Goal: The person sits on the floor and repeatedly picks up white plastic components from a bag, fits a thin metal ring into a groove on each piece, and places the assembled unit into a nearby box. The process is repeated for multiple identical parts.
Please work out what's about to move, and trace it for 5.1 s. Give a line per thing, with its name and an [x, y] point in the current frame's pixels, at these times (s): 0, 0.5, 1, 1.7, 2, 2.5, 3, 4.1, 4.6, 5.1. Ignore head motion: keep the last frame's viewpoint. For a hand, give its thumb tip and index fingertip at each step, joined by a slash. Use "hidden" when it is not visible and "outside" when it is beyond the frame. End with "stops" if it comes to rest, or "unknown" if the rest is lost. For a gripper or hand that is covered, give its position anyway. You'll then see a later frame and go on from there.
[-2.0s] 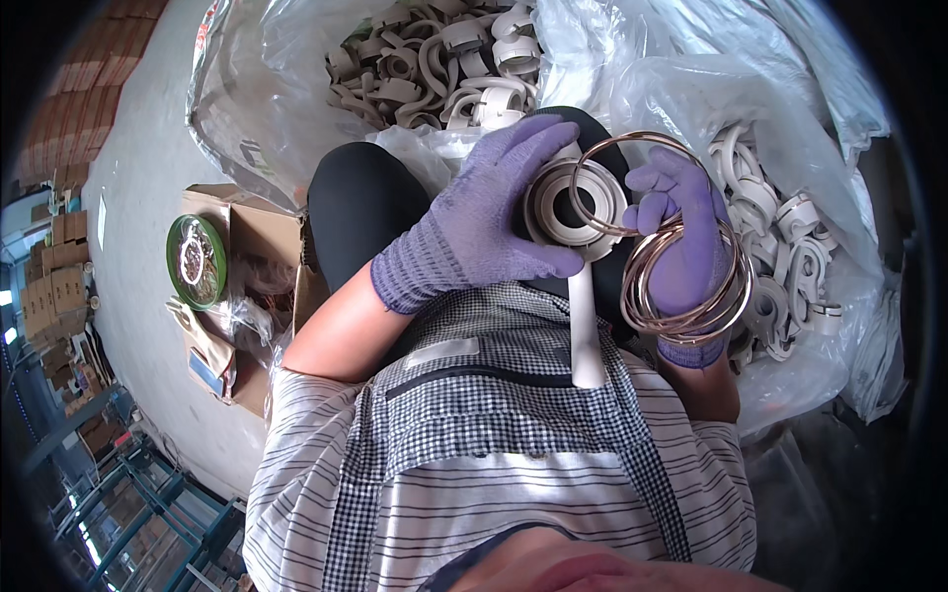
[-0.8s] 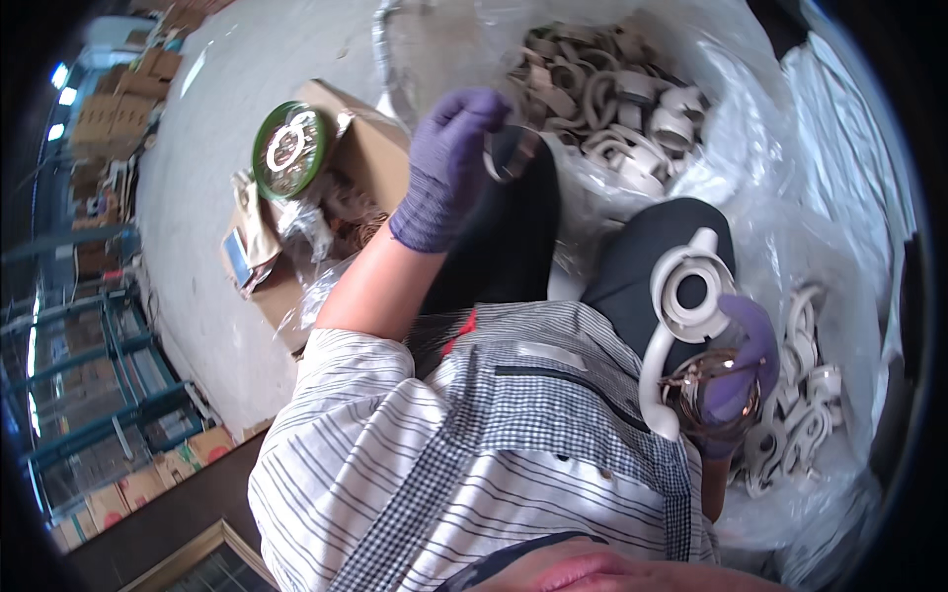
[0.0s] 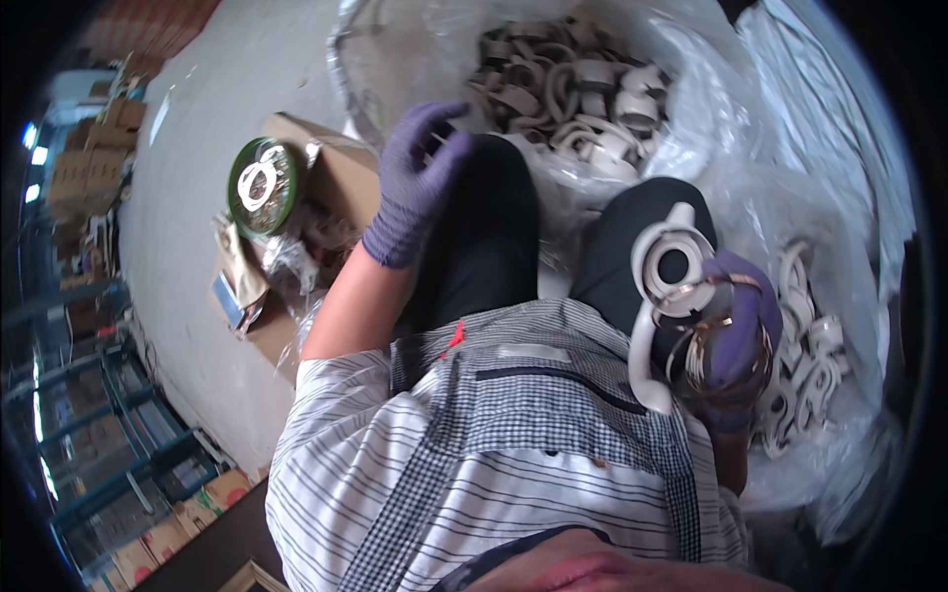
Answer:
white plastic jug top with handle: [674, 269] [682, 273] [680, 276] [694, 282] [687, 279] [681, 309] [666, 317] [643, 353] [661, 327] [658, 329]
bunch of copper rings: [718, 360] [728, 364] [737, 378] [707, 356] [710, 368] [735, 403] [741, 403] [750, 402] [754, 397] [747, 398]
thin copper ring: [708, 306] [709, 279] [709, 276] [727, 295] [778, 342] [785, 290] [780, 282] [790, 297] [777, 281] [780, 290]
left hand: [455, 143]/[446, 107] [672, 243]/[678, 249] [664, 234]/[675, 249] [661, 223]/[694, 245] [719, 305]/[759, 208] [758, 264]/[770, 251] [748, 253]/[761, 252] [761, 280]/[758, 259] [753, 264]/[756, 266] [744, 265]/[753, 245]
right hand: [704, 294]/[719, 263] [744, 291]/[726, 247] [738, 313]/[717, 269] [726, 314]/[743, 273] [723, 321]/[726, 288] [741, 337]/[719, 312] [760, 333]/[722, 308] [746, 343]/[726, 323] [746, 342]/[720, 320] [749, 341]/[718, 316]

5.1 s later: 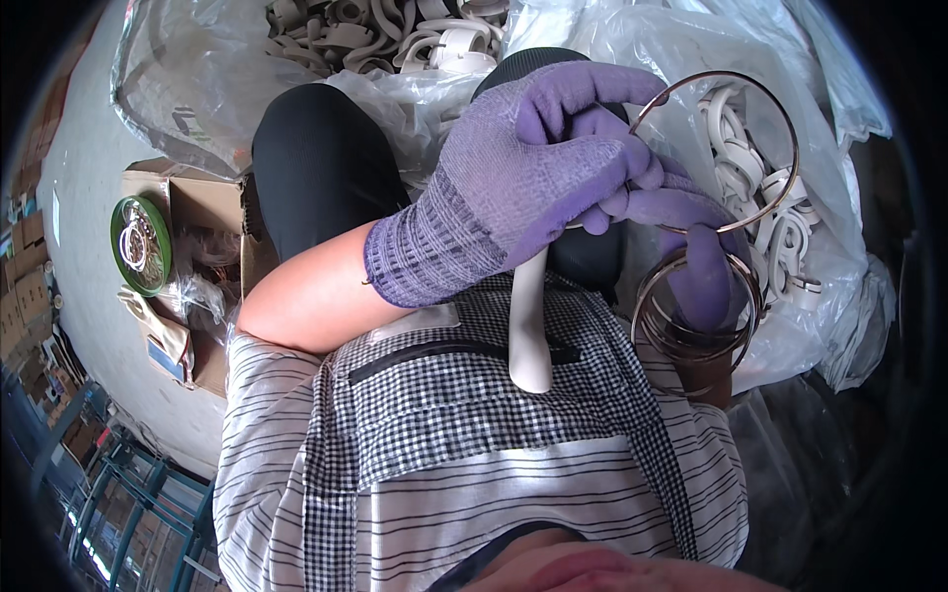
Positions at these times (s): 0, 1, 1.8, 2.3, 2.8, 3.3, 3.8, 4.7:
white plastic jug top with handle: [545, 244] [534, 266] [564, 180] [560, 174] [566, 169] [562, 177] [591, 147] [589, 155]
bunch of copper rings: [698, 308] [695, 308] [633, 278] [626, 272] [620, 260] [626, 272] [657, 220] [671, 253]
thin copper ring: [713, 152] [710, 153] [586, 183] [568, 186] [573, 176] [566, 182] [591, 143] [589, 150]
left hand: [637, 129]/[652, 98] [630, 148]/[643, 116] [562, 139]/[583, 97] [551, 134]/[565, 101] [539, 139]/[560, 97] [527, 163]/[563, 107] [561, 144]/[564, 67] [560, 177]/[562, 90]
right hand: [683, 229]/[628, 205] [693, 219]/[657, 155] [620, 190]/[625, 144] [599, 201]/[625, 143] [600, 185]/[627, 130] [608, 205]/[619, 157] [623, 149]/[637, 98] [597, 233]/[627, 133]

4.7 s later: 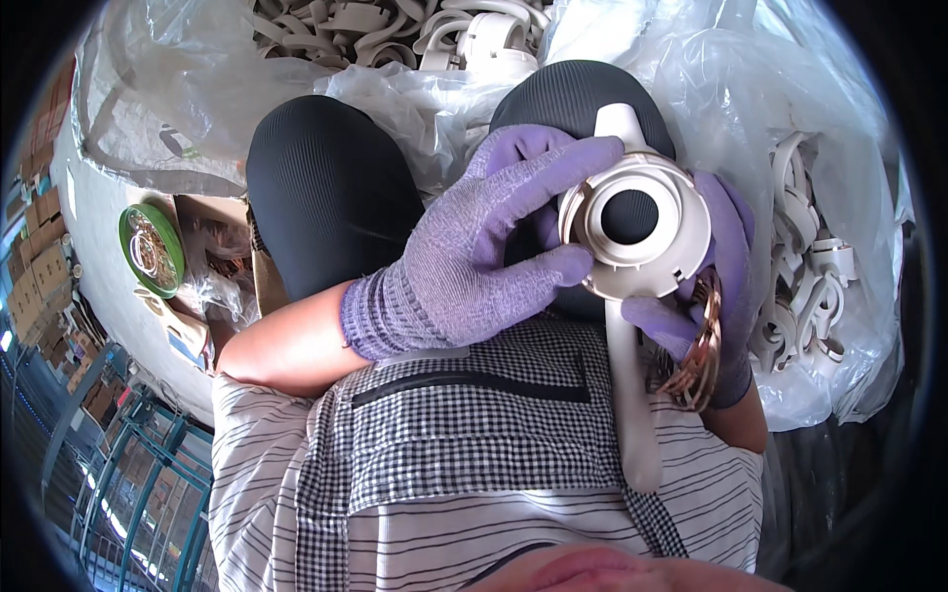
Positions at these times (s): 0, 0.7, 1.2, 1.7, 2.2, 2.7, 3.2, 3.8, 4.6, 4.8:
white plastic jug top with handle: [631, 225] [640, 221] [617, 187] [591, 178] [572, 155] [519, 313] [565, 263] [632, 256] [737, 230] [845, 300]
bunch of copper rings: [696, 343] [691, 332] [686, 304] [649, 296] [664, 293] [628, 500] [656, 436] [678, 424] [739, 350] [825, 308]
thin copper ring: [631, 219] [642, 219] [630, 200] [608, 200] [590, 193] [550, 448] [596, 391] [636, 371] [752, 264] hidden
left hand: [589, 270]/[610, 150] [609, 306]/[634, 150] [588, 285]/[607, 123] [594, 265]/[610, 126] [577, 282]/[581, 107] [442, 503]/[589, 291] [525, 515]/[615, 272] [573, 401]/[651, 463] [538, 287]/[564, 181] [456, 201]/[477, 151]
right hand: [624, 303]/[680, 187] [614, 281]/[651, 181] [625, 269]/[675, 141] [615, 240]/[662, 141] [600, 260]/[654, 135] [595, 449]/[633, 448] [623, 384]/[671, 312] [698, 373]/[706, 242] [771, 304]/[802, 226] [849, 306]/[857, 293]

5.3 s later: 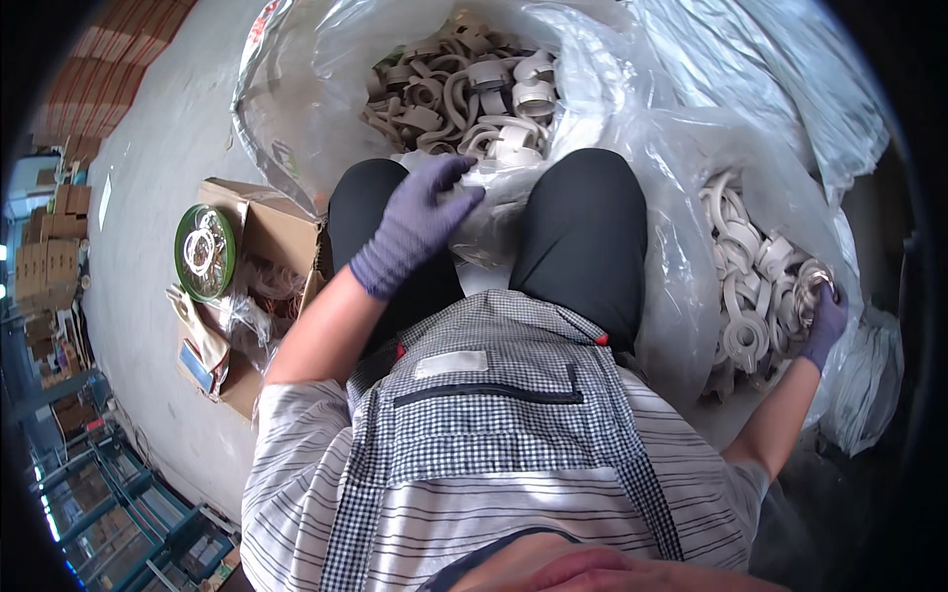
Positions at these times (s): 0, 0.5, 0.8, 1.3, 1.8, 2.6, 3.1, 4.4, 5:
white plastic jug top with handle: [501, 141] [518, 134] [512, 116] [451, 64] [607, 255] [609, 231] [606, 223] [603, 209] [601, 225]
bunch of copper rings: [816, 293] [849, 329] [811, 353] [748, 329] [712, 308] [691, 288] [692, 304] [699, 328] [664, 297]
thin copper ring: hidden hidden hidden hidden hidden [646, 226] [639, 219] [644, 222] [606, 231]
left hand: [478, 191]/[472, 161] [540, 144]/[527, 140] [532, 129]/[516, 121] [434, 68]/[448, 59] [565, 245]/[603, 242] [596, 264]/[617, 212] [584, 216]/[595, 222] [615, 260]/[617, 232] [573, 205]/[569, 201]
right hand: [824, 280]/[833, 282] [855, 331]/[863, 320] [809, 310]/[823, 293] [774, 272]/[762, 244] [704, 242]/[668, 219] [631, 260]/[653, 208] [730, 238]/[705, 198] [693, 252]/[683, 236] [649, 227]/[646, 208]

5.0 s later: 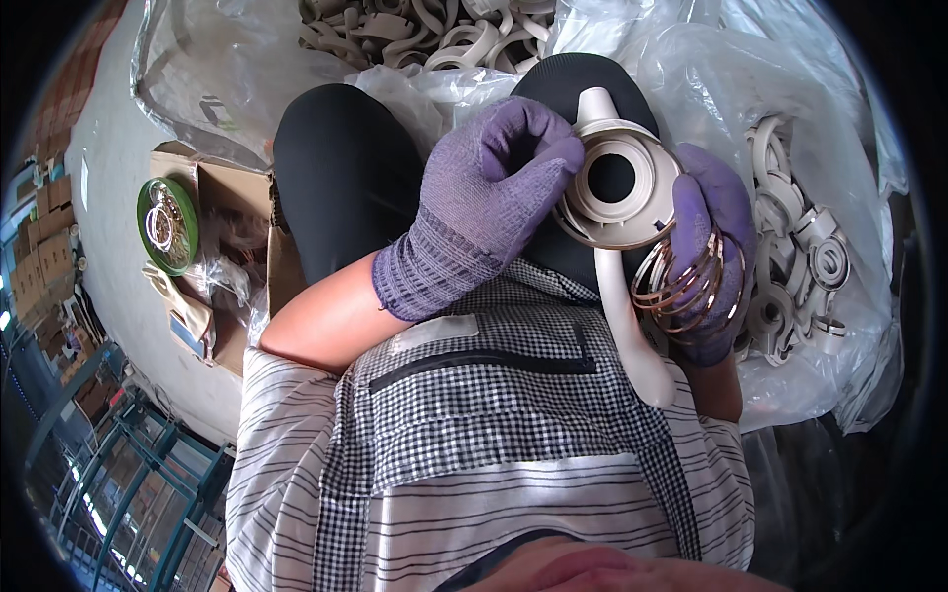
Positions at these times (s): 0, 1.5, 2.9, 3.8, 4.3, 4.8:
thin copper ring: [619, 185] [170, 203] hidden hidden hidden hidden
thin copper ring: hidden hidden [615, 230] [610, 235] [606, 264] [612, 278]
left hand: [573, 150]/[566, 141] [163, 210]/[166, 209] [583, 193]/[598, 173] [546, 223]/[563, 163] [523, 328]/[565, 320] [509, 333]/[557, 335]
right hand: [679, 183]/[676, 153] [667, 226]/[674, 168] [676, 200]/[657, 162] [679, 193]/[659, 156] [659, 209]/[664, 164] [656, 213]/[655, 159]

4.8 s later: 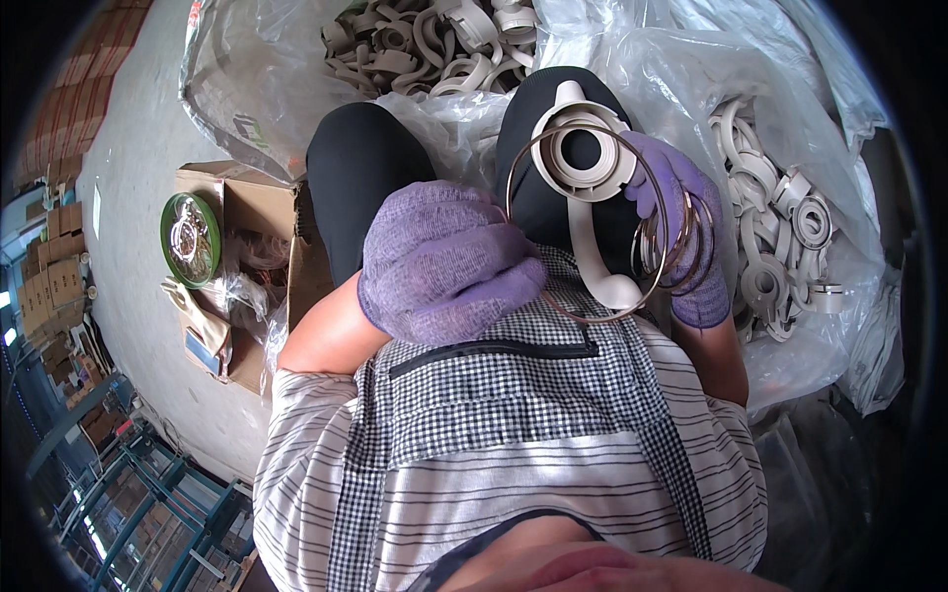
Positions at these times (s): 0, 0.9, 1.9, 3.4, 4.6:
white plastic jug top with handle: [582, 152] [586, 152] [597, 185] [596, 167] [589, 185]
bunch of copper rings: [674, 244] [676, 243] [661, 228] [658, 224] [653, 241]
thin copper ring: [587, 222] [593, 228] [604, 198] [599, 172] [588, 181]
left hand: [507, 286]/[545, 271] [539, 200]/[542, 177] [620, 162]/[618, 123] [576, 141]/[587, 107] [566, 243]/[583, 120]
right hand: [630, 189]/[623, 145] [632, 190]/[634, 147] [625, 164]/[626, 150] [636, 153]/[631, 121] [599, 262]/[614, 157]

